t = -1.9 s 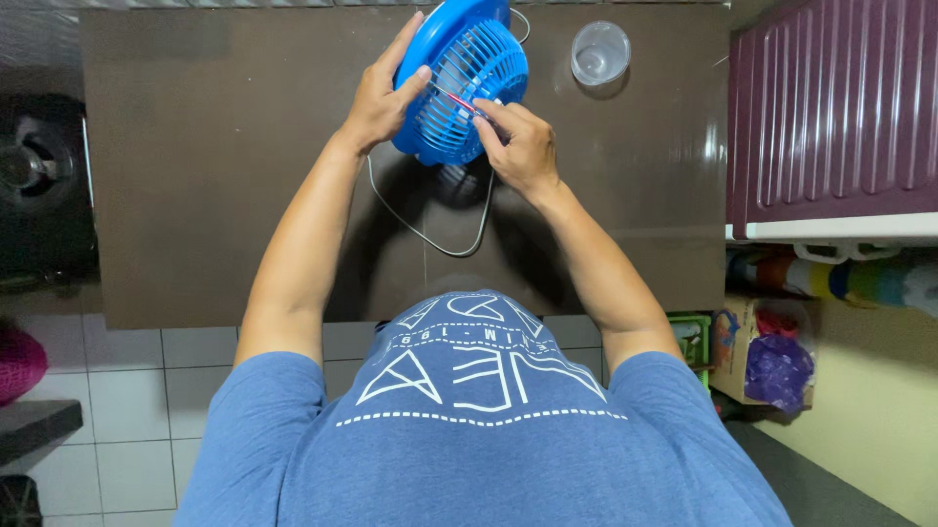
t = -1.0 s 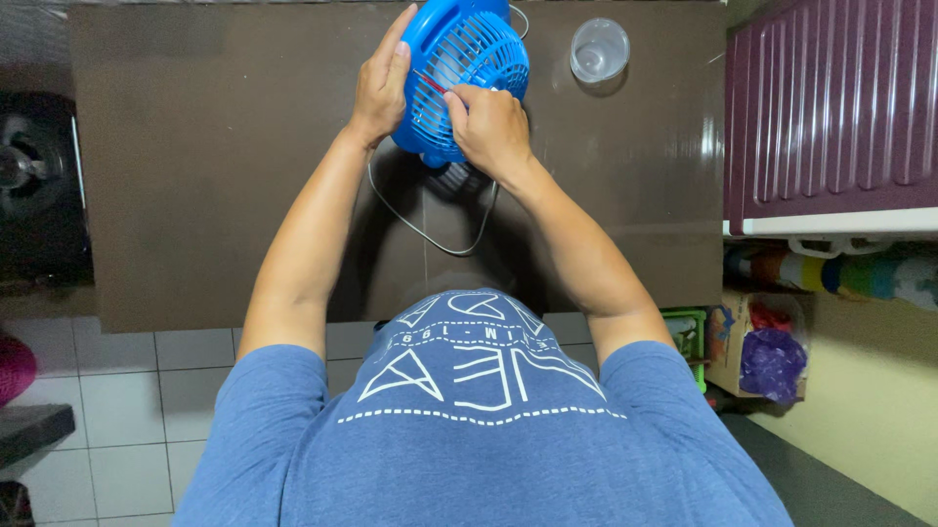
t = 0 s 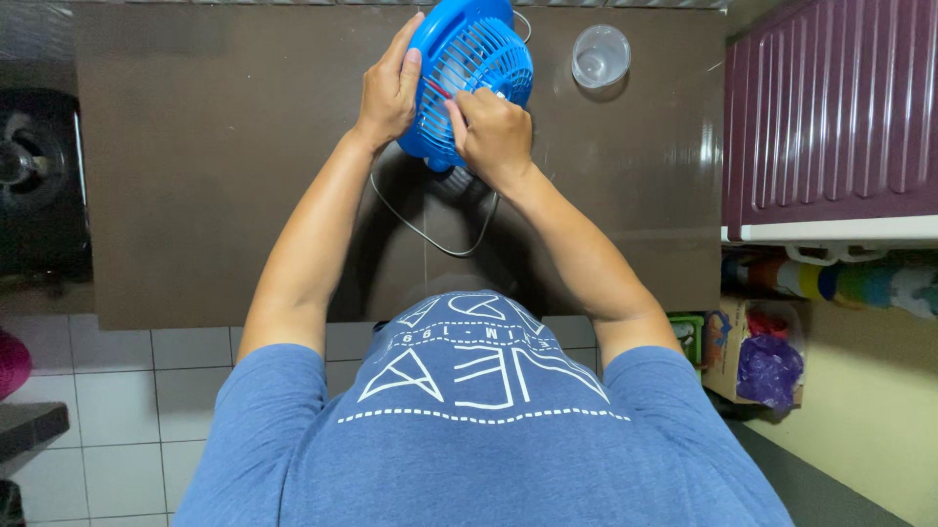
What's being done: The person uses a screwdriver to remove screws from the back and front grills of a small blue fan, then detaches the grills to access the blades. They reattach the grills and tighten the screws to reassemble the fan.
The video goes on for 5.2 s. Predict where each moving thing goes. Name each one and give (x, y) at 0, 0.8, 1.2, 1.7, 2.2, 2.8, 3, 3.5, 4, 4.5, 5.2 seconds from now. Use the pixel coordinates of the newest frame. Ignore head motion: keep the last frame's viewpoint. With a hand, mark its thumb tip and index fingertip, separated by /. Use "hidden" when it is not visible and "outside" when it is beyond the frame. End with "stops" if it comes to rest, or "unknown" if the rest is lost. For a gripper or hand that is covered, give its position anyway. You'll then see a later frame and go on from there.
red screwdriver with clear handle: (448, 97) (450, 95) (452, 96) (451, 94) (450, 94) (504, 81) (530, 48) (516, 38) (515, 35) stops
left hand: (415, 50)/(415, 15) (417, 51)/(416, 17) (417, 50)/(416, 15) (416, 51)/(415, 16) (417, 52)/(415, 17) (432, 62)/(416, 17) stops
right hand: (448, 106)/(458, 108) (449, 104)/(452, 96) (452, 103)/(456, 96) (451, 102)/(457, 100) (449, 98)/(458, 94) (508, 82)/(512, 74) (529, 47)/(533, 42) (523, 27)/(523, 41) (511, 37)/(519, 30) stops

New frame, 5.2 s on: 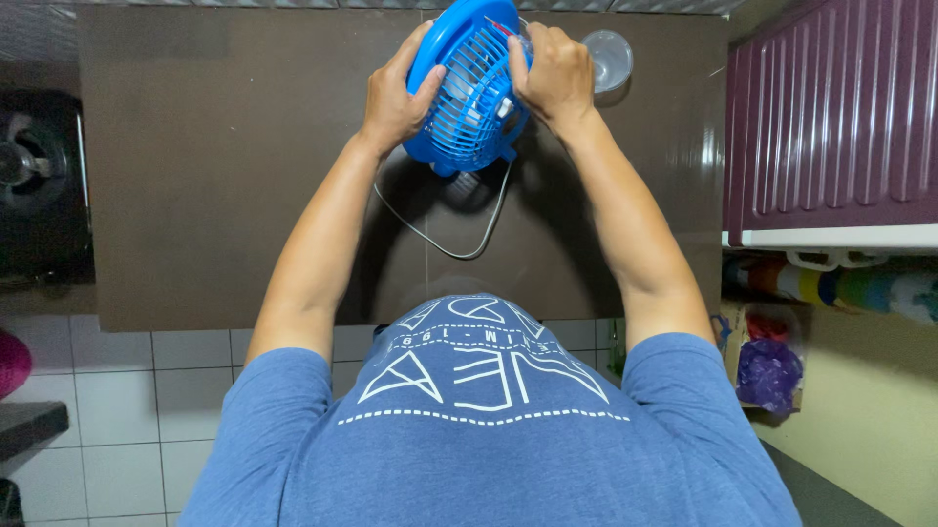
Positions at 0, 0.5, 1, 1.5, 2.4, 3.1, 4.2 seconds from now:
red screwdriver with clear handle: (513, 37) (516, 36) (518, 37) (520, 35) (519, 34) (531, 46) hidden
left hand: (441, 69)/(426, 19) (440, 69)/(426, 20) (439, 71)/(426, 23) (441, 70)/(428, 22) (439, 69)/(424, 22) (444, 73)/(429, 23) (456, 85)/(445, 28)
right hand: (515, 39)/(528, 37) (516, 46)/(523, 22) (518, 36)/(523, 35) (521, 33)/(523, 28) (527, 41)/(525, 29) (530, 56)/(533, 43) (571, 69)/(566, 56)

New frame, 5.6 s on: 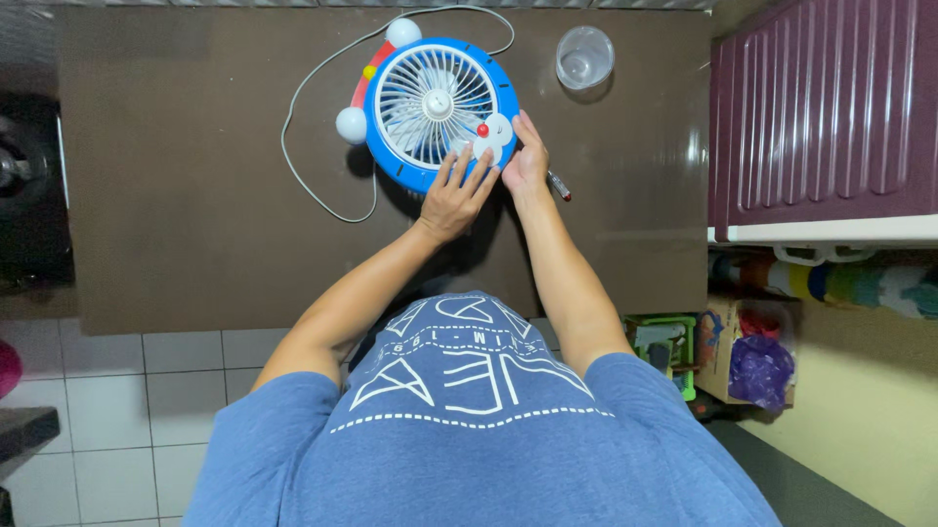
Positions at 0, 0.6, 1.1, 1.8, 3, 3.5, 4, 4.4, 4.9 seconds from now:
small blue fan: (438, 113) (438, 126) (432, 119) (432, 114) (444, 95) (430, 79) stops
red screwdriver with clear handle: (555, 181) (555, 181) (555, 181) (555, 181) (555, 181) (547, 175) (450, 111) (424, 93) (421, 93)
left hand: (483, 189)/(494, 164) (448, 188)/(462, 184) (438, 185)/(455, 184) (429, 171)/(438, 169) (405, 95)/(395, 48) (385, 67)/(374, 26) (381, 59)/(380, 23) stops
right hand: (518, 121)/(515, 109) (518, 128)/(511, 116) (512, 127)/(505, 120) (502, 158)/(515, 103) (483, 67)/(498, 14) (549, 188)/(552, 175) (465, 117)/(464, 103) (432, 99)/(433, 87) (427, 93)/(426, 84)

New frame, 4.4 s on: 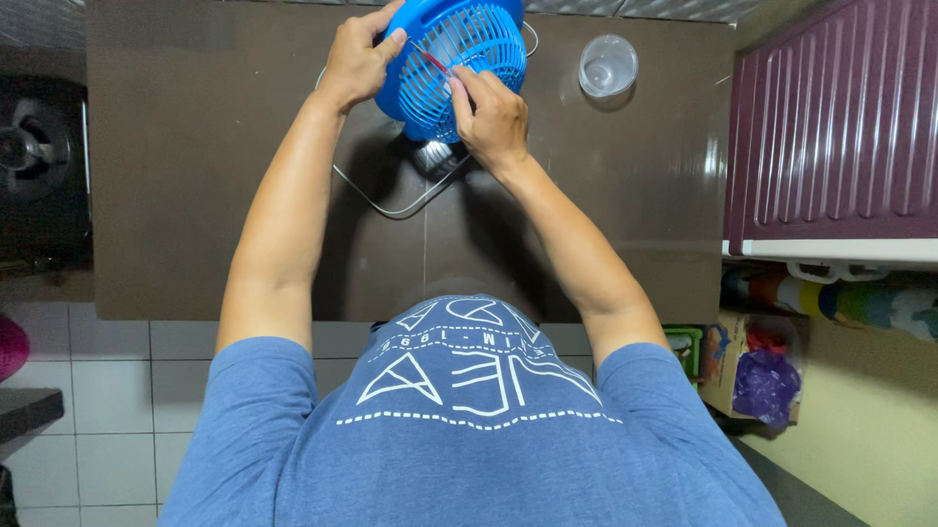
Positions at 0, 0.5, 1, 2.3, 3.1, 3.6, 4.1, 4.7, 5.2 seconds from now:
right hand: (453, 83)/(454, 71) (448, 76)/(448, 67) (448, 74)/(447, 66) (460, 59)/(456, 63) (443, 78)/(446, 71) (441, 70)/(446, 69) (437, 68)/(442, 70) (437, 71)/(436, 64) (437, 67)/(436, 59)

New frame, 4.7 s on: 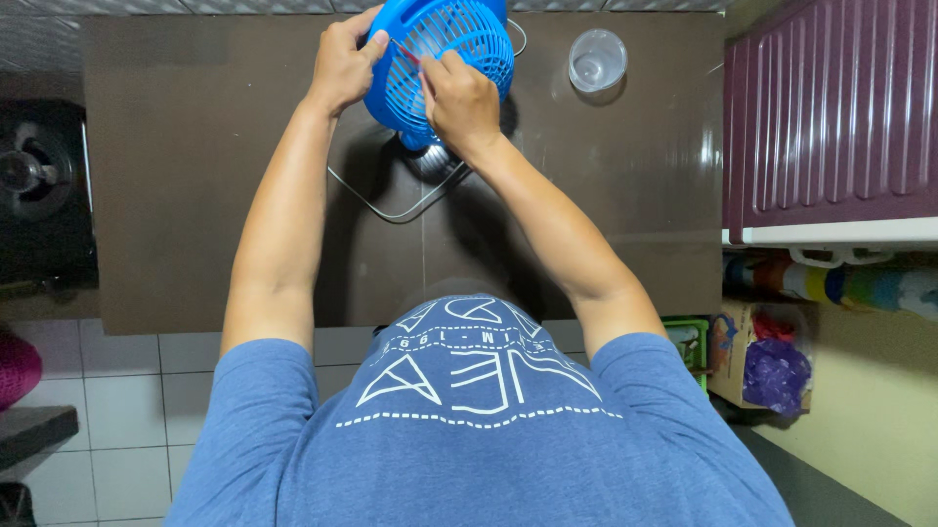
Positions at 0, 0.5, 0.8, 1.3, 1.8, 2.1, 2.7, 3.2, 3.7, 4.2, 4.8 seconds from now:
red screwdriver with clear handle: (421, 64) (421, 61) (421, 63) (419, 60) (488, 49) (507, 30) (501, 27) (495, 25) (494, 22) stops
right hand: (425, 76)/(423, 69) (424, 72)/(423, 64) (418, 76)/(421, 56) (421, 78)/(418, 57) (492, 51)/(495, 46) (510, 28)/(513, 27) (501, 20)/(504, 22) (494, 25)/(501, 27) (490, 25)/(499, 7) (495, 31)/(494, 13) (502, 31)/(496, 14)

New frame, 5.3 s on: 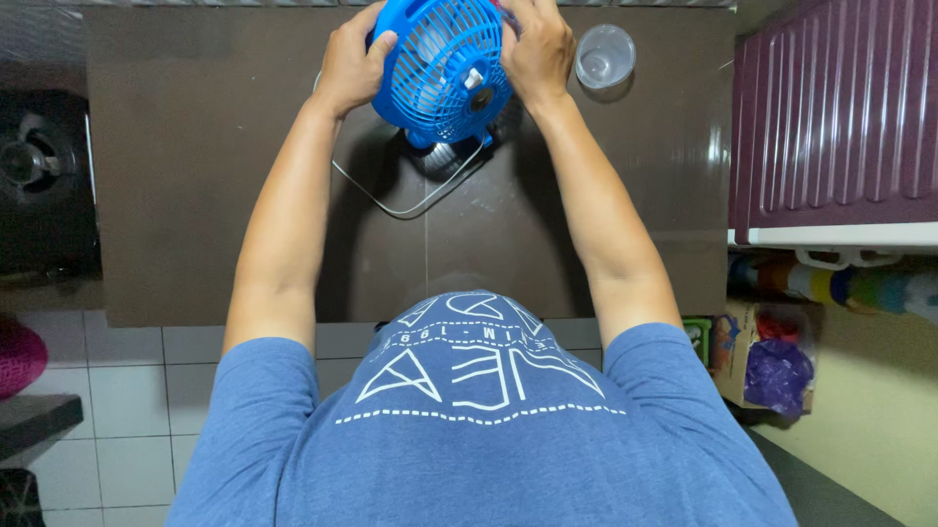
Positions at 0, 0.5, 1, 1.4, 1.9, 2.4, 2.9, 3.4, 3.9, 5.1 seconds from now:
small blue fan: (443, 66) (446, 67) (450, 69) (450, 71) (450, 71) (455, 71) (450, 76) (445, 100) (443, 108) (442, 100)
red screwdriver with clear handle: (504, 13) (498, 162) (464, 164) (464, 165) (460, 160) (457, 160) (457, 170) (478, 188) (477, 182) (492, 181)
left hand: (392, 35)/(392, 0) (392, 35)/(387, 2) (394, 37)/(387, 10) (393, 36)/(387, 17) (393, 38)/(385, 10) (402, 40)/(394, 8) (391, 54)/(390, 53) (377, 96)/(392, 101) (382, 109)/(370, 112) (477, 191)/(479, 183)
right hand: (505, 16)/(504, 1) (498, 168)/(502, 160) (460, 166)/(466, 163) (461, 165)/(467, 165) (456, 161)/(463, 170) (455, 166)/(464, 171) (455, 174)/(466, 181) (476, 192)/(485, 191) (482, 193)/(480, 189) (475, 182)/(492, 174)

